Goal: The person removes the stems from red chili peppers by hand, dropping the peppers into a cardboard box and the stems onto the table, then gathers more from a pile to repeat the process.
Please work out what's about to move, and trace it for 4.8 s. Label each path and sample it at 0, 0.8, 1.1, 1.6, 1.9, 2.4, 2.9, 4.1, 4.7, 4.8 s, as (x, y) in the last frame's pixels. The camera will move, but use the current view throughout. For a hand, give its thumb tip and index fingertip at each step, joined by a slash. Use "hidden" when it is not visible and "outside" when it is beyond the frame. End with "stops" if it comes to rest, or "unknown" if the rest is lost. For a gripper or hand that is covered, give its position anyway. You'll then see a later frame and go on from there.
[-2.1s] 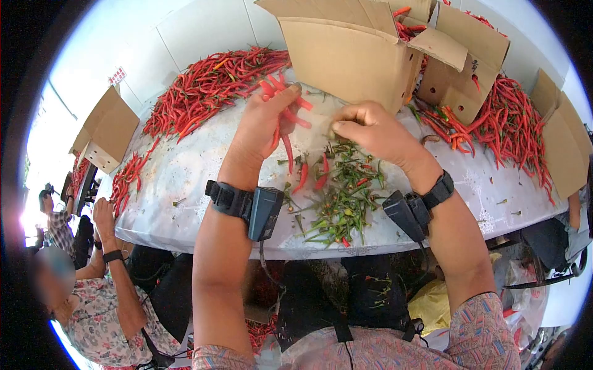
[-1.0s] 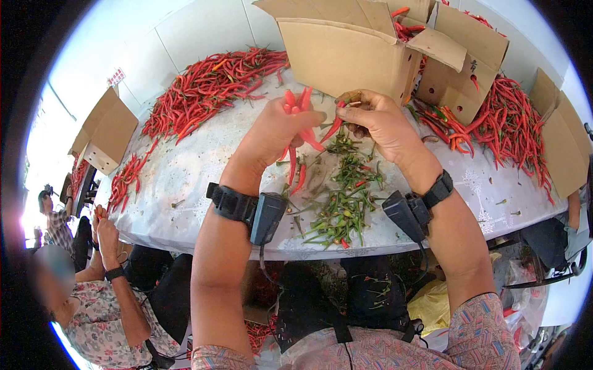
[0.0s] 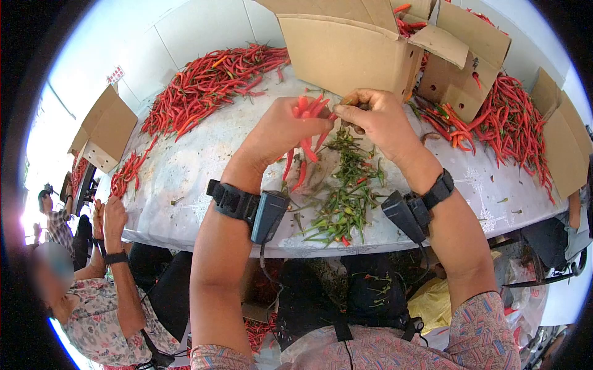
bunch of red chili peppers: (308, 120) (282, 102) (283, 102) (291, 108) (296, 110) (297, 108) (314, 107) hidden hidden hidden
slender red chili pepper: (302, 175) (299, 180) (315, 178) (329, 99) (326, 112) (325, 111) (340, 103) hidden hidden hidden
left hand: (330, 125)/(327, 122) (295, 89)/(299, 86) (294, 89)/(295, 88) (309, 101)/(309, 96) (320, 108)/(317, 106) (321, 103)/(318, 101) (335, 108)/(329, 108) outside (366, 3)/outside (355, 36)/(325, 23)
right hand: (338, 111)/(342, 114) (327, 176)/(304, 167) (330, 178)/(317, 169) (340, 107)/(336, 106) (333, 114)/(327, 116) (335, 119)/(330, 126) (344, 104)/(339, 115) (350, 111)/(346, 119) (361, 99)/(358, 104) (379, 81)/(370, 84)

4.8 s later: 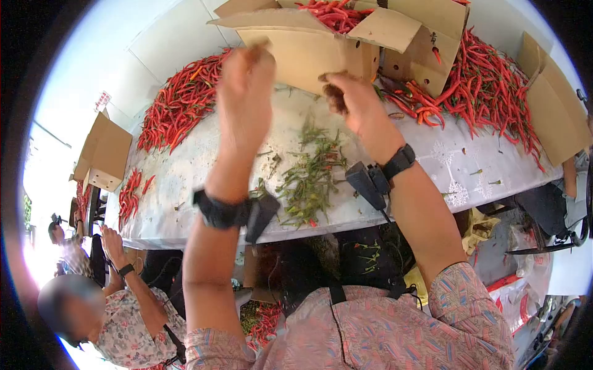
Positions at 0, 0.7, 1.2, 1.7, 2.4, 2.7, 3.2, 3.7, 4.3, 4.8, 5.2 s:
pile of green chili stems: (309, 180) (326, 196) (309, 208) (309, 208) (309, 208) (309, 208) (284, 210) (298, 206) stops
heap of red chili peppers: (181, 104) (181, 104) (181, 97) (192, 101) (197, 139) (204, 141) (204, 135) (198, 136) (216, 139) (235, 135) (226, 141)
yellow-orange chili pepper: hidden hidden (183, 79) (194, 74) (207, 96) (224, 105) (232, 119) hidden hidden (276, 131) (275, 131)
left hand: (279, 58)/(260, 45) (322, 221)/(318, 186) (180, 122)/(165, 105) (176, 100)/(161, 92) (195, 133)/(199, 108) (205, 139)/(212, 114) (224, 147)/(211, 119) (215, 130)/(203, 102) (276, 139)/(265, 99) (226, 155)/(241, 130) (229, 177)/(244, 159)
right hand: (329, 77)/(322, 81) (325, 179)/(325, 174) (225, 103)/(231, 76) (198, 85)/(211, 62) (220, 126)/(215, 99) (242, 137)/(230, 108) (294, 232)/(273, 201) (260, 143)/(249, 116) (302, 141)/(293, 112) (348, 159)/(334, 137) (340, 156)/(343, 148)

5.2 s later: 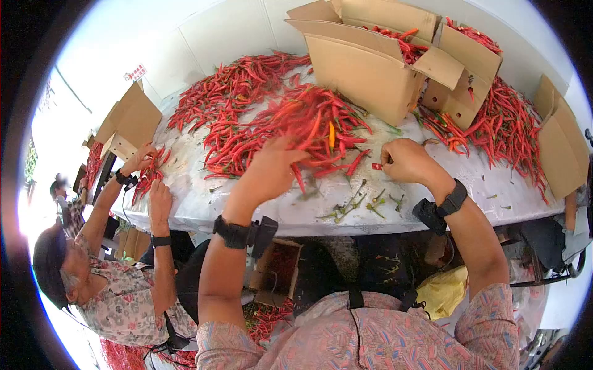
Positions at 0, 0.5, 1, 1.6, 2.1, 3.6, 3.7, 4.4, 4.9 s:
heap of red chili peppers: (287, 134) (287, 129) (287, 129) (287, 129) (287, 129) (287, 129) (287, 129) (287, 129) (302, 132)
left hand: (287, 167)/(304, 153) (304, 141)/(309, 128) (319, 118)/(319, 119) (236, 98)/(232, 97) (230, 88)/(232, 92) (236, 86)/(234, 85) (236, 88)/(233, 88) (291, 100)/(290, 99) (341, 130)/(348, 122)
right hand: (386, 167)/(389, 161) (338, 130)/(339, 130) (328, 120)/(329, 116) (340, 122)/(341, 122) (340, 125)/(341, 124) (339, 127)/(340, 127) (339, 128)/(340, 127) (307, 223)/(303, 201) (312, 213)/(301, 195)

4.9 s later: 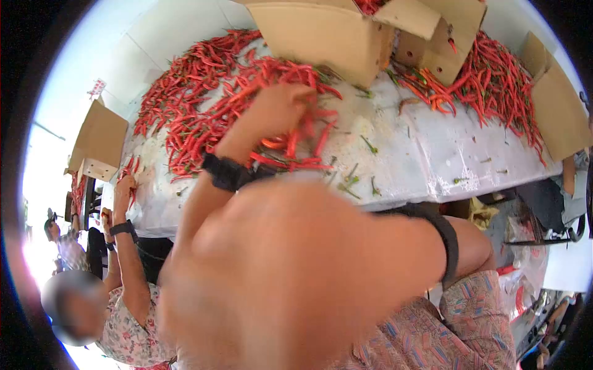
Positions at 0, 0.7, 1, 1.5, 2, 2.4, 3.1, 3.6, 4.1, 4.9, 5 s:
heap of red chili peppers: (250, 116) (241, 118) (245, 118) (246, 122) (247, 119) (247, 115) (266, 124) (263, 122) (252, 125) stops
left hand: (298, 103)/(306, 92) (223, 109)/(222, 101) (198, 127)/(199, 116) (222, 115)/(222, 110) (202, 105)/(204, 104) (191, 65)/(198, 68) (210, 94)/(211, 89) (233, 97)/(235, 95) (195, 129)/(201, 120) (161, 158)/(165, 150) (159, 167)/(164, 162)
right hand: (245, 231)/(228, 211) (299, 104)/(284, 92) (339, 107)/(331, 96) (298, 102)/(308, 98) (300, 102)/(303, 101) (315, 91)/(317, 93) (318, 92)/(319, 92) stops

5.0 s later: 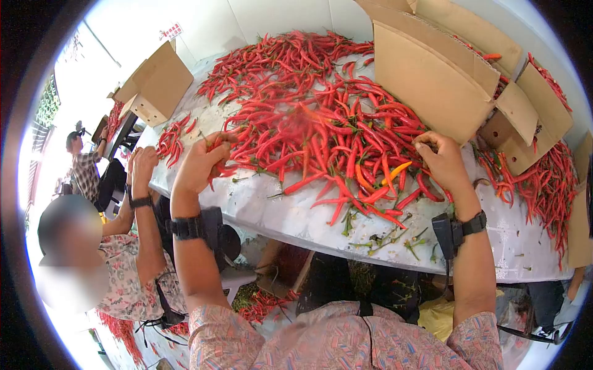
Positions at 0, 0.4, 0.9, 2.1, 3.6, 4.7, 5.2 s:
yellow-orange chili pepper: (397, 172) (397, 172) (397, 172) (419, 142) (445, 145) (448, 137) (449, 137)
orange-red chili pepper: (386, 171) (386, 171) (386, 171) (386, 171) (382, 170) (424, 133) (423, 130)
thin red chili pepper: (214, 162) (237, 258) hidden hidden hidden hidden hidden
left hand: (228, 148)/(234, 144) (237, 247)/(239, 245) (278, 207)/(285, 203) (418, 138)/(423, 127) (376, 149)/(386, 143) (395, 145)/(408, 132) (396, 133)/(405, 121)
right hand: (418, 146)/(417, 143) (417, 145)/(417, 145) (420, 146)/(419, 143) (425, 136)/(420, 138) (454, 123)/(440, 124) (430, 129)/(429, 133) (427, 133)/(429, 129)

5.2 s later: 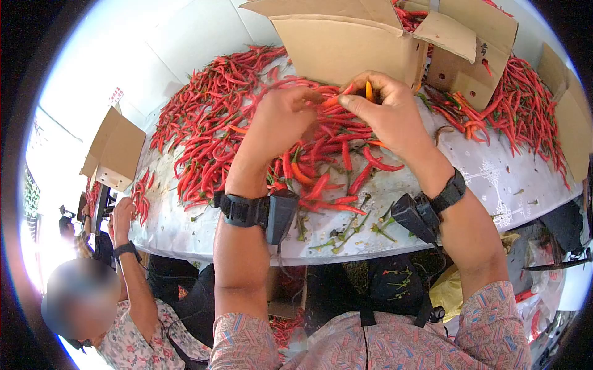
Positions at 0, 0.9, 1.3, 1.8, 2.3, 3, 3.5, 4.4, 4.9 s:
yellow-orange chili pepper: (369, 92) (313, 155) (323, 163) (316, 176) (317, 169) (336, 131) hidden hidden hidden
orange-red chili pepper: (336, 98) hidden hidden hidden hidden (309, 140) (334, 131) (377, 117) (386, 95)
curved orange chili pepper: (300, 175) hidden hidden hidden hidden hidden (335, 120) (365, 115) (378, 100)
left hand: (316, 114)/(323, 99) (284, 105)/(278, 106) (284, 108)/(281, 112) (297, 118)/(290, 119) (300, 115)/(290, 117) (313, 107)/(308, 112) (306, 97)/(311, 108) (300, 109)/(301, 102) (309, 116)/(307, 110)
right hand: (343, 99)/(346, 94) (306, 165)/(306, 165) (321, 182)/(323, 173) (319, 192)/(328, 180) (317, 197)/(319, 180) (313, 153)/(317, 151) (338, 114)/(328, 114) (364, 79)/(353, 90) (368, 111)/(379, 112)

